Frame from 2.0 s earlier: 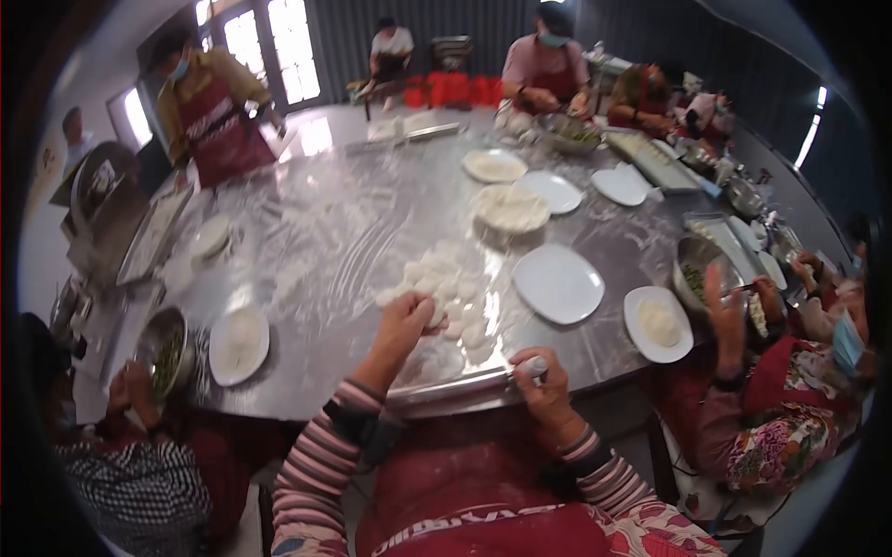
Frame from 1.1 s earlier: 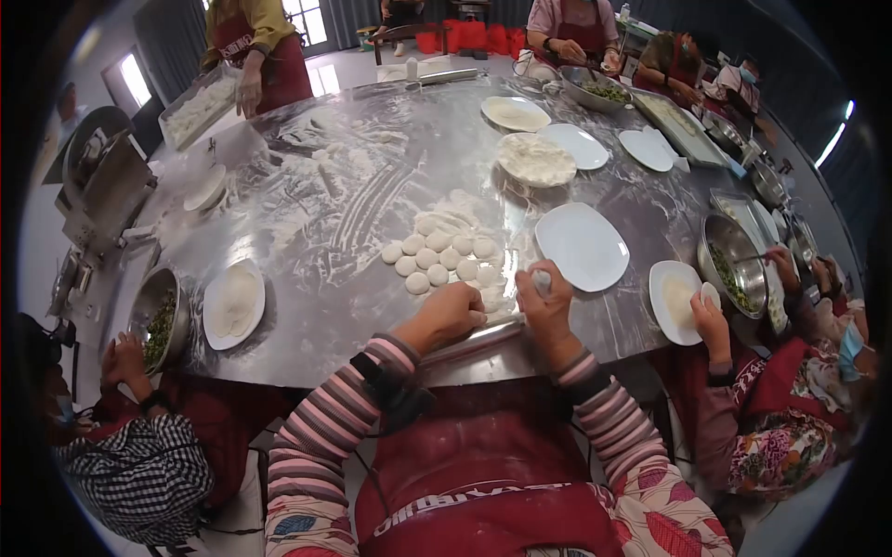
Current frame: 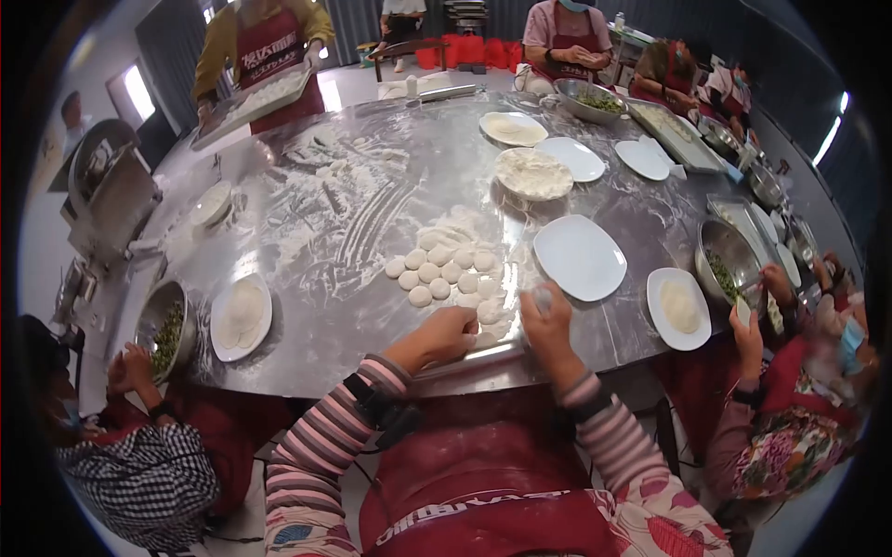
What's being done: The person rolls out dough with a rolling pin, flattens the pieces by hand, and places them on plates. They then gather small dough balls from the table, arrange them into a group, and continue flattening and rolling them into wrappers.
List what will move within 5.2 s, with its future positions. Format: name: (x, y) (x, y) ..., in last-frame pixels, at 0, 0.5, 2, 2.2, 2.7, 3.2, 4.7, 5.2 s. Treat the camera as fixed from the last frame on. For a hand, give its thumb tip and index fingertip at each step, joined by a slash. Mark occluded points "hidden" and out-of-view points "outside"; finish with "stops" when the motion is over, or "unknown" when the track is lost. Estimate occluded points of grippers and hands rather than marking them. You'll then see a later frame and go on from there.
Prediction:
metal rolling pin with handle: (478, 359) (481, 343) (484, 352) (479, 374) (477, 365) (479, 360) (496, 373) (491, 377)
white dough piece: (482, 340) (480, 328) (493, 333) (487, 349) (486, 341) (486, 340) (538, 290) (587, 271)
left hand: (473, 336)/(469, 330) (476, 331)/(470, 328) (483, 326)/(481, 321) (478, 337)/(475, 332) (475, 338)/(471, 332) (478, 337)/(474, 334) (543, 273)/(535, 277) (490, 311)/(487, 300)
right hand: (522, 300)/(527, 298) (515, 279)/(526, 277) (522, 292)/(534, 293) (531, 314)/(542, 316) (527, 304)/(538, 307) (526, 298)/(538, 298) (535, 340)/(550, 335) (533, 333)/(547, 330)

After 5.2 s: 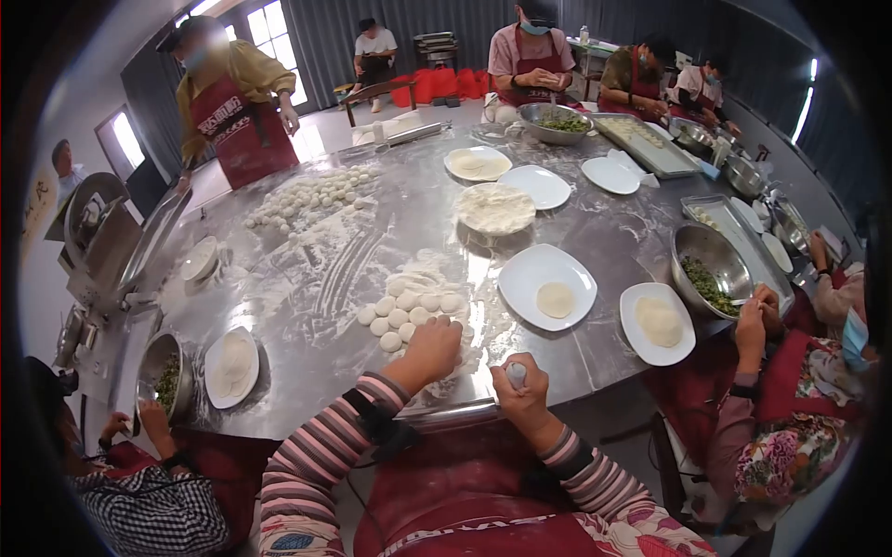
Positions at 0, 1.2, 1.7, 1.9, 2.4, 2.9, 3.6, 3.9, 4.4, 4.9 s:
metal rolling pin with handle: (454, 415) (443, 384) (443, 401) (442, 397) (442, 385) (445, 388) (444, 417) (448, 397) (446, 409) (445, 409)
left hand: (456, 351)/(452, 340) (444, 372)/(442, 367) (445, 375)/(442, 371) (441, 376)/(438, 372) (446, 369)/(442, 368) (451, 368)/(447, 366) (448, 376)/(445, 372) (454, 369)/(449, 365) (444, 369)/(446, 366) (452, 377)/(446, 374)
right hand: (492, 370)/(505, 367) (475, 325)/(481, 317) (482, 338)/(488, 332) (482, 334)/(489, 327) (473, 319)/(481, 312) (478, 325)/(485, 319) (494, 354)/(502, 348) (483, 333)/(490, 328) (490, 346)/(499, 342) (490, 354)/(501, 347)

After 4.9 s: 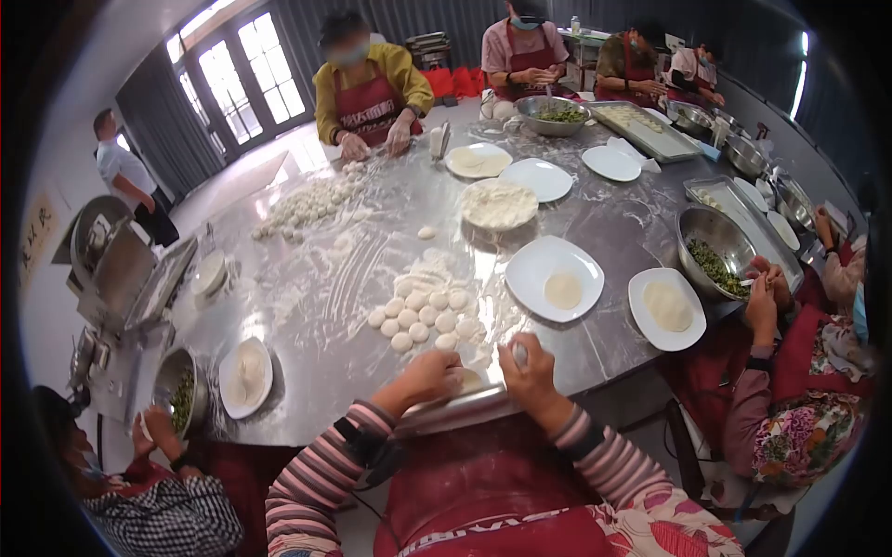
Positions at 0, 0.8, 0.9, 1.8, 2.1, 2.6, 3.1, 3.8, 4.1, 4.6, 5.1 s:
metal rolling pin with handle: (457, 405) (467, 413) (467, 412) (456, 385) (457, 388) (457, 399) (455, 415) (457, 389) (456, 411) (458, 391) (454, 383)
white dough piece: (470, 380) (538, 266) stops
white dough piece: hidden hidden (476, 311) hidden hidden (476, 375) (470, 383) (468, 370) (466, 383) (469, 370) (458, 365)
left hand: (463, 373)/(457, 371) (478, 327)/(476, 316) (476, 315)/(469, 302) (458, 373)/(458, 374) (460, 369)/(459, 370) (465, 371)/(460, 369) (459, 374)/(456, 368) (458, 371)/(452, 366) stops
right hand: (500, 348)/(510, 340) (507, 368)/(518, 358) (507, 367)/(519, 359) (488, 322)/(496, 316) (491, 324)/(499, 316) (493, 332)/(500, 324) (499, 346)/(507, 338) (490, 322)/(496, 315) (502, 346)/(510, 340) (489, 328)/(499, 320) (484, 317)/(493, 310)

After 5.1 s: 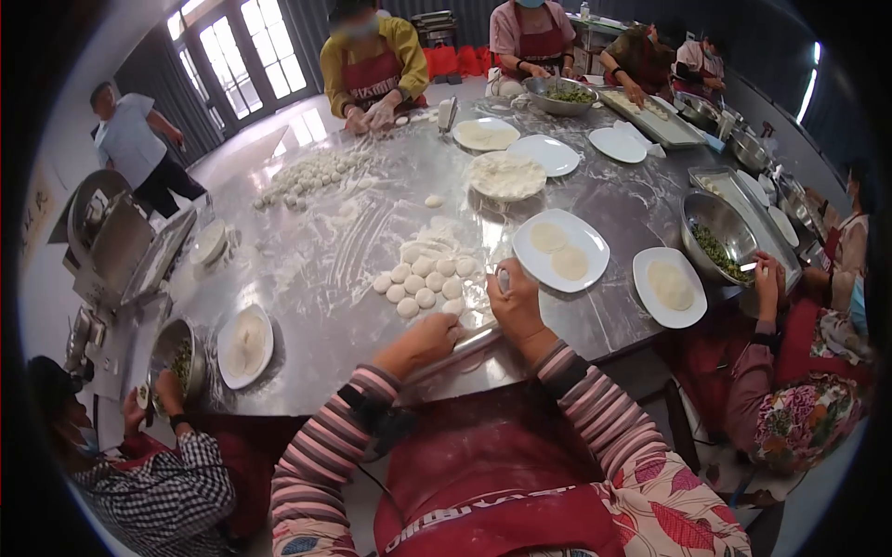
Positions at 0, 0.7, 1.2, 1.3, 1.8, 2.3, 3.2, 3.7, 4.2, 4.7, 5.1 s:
metal rolling pin with handle: (463, 348) (474, 374) (467, 380) (462, 371) (465, 357) (465, 353) (467, 361) (471, 374) (468, 384) (466, 386) (467, 367)
white dough piece: (464, 333) (561, 250) stops
left hand: (460, 335)/(456, 337) (474, 264)/(474, 252) (473, 329)/(469, 321) (464, 339)/(460, 335) stops
right hand: (495, 282)/(504, 275) (520, 335)/(531, 324) (515, 331)/(526, 324) (506, 311)/(517, 304) (502, 291)/(510, 284) (499, 287)/(506, 280) (500, 292)/(508, 283) (509, 304)/(518, 297) (514, 317)/(524, 309) (518, 322)/(526, 315) (503, 292)/(512, 283)

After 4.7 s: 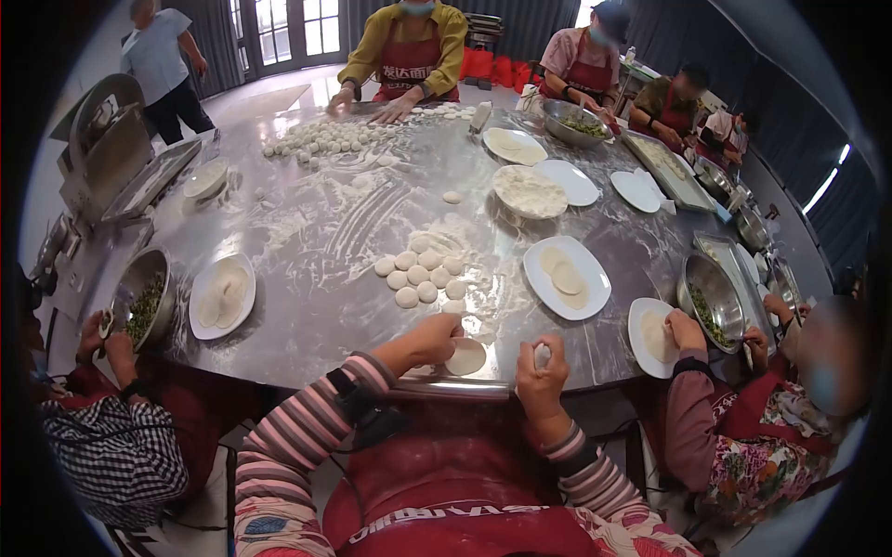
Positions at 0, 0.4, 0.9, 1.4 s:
metal rolling pin with handle: (460, 390) (465, 371) (481, 381) (464, 391)
white dough piece: (466, 356) (473, 352) (587, 275) (587, 275)
left hand: (460, 342)/(458, 338) (462, 341)/(457, 342) (519, 262)/(520, 252) (455, 265)/(456, 255)
right hand: (525, 337)/(535, 333) (517, 304)/(528, 299) (525, 349)/(539, 342) (523, 346)/(537, 341)

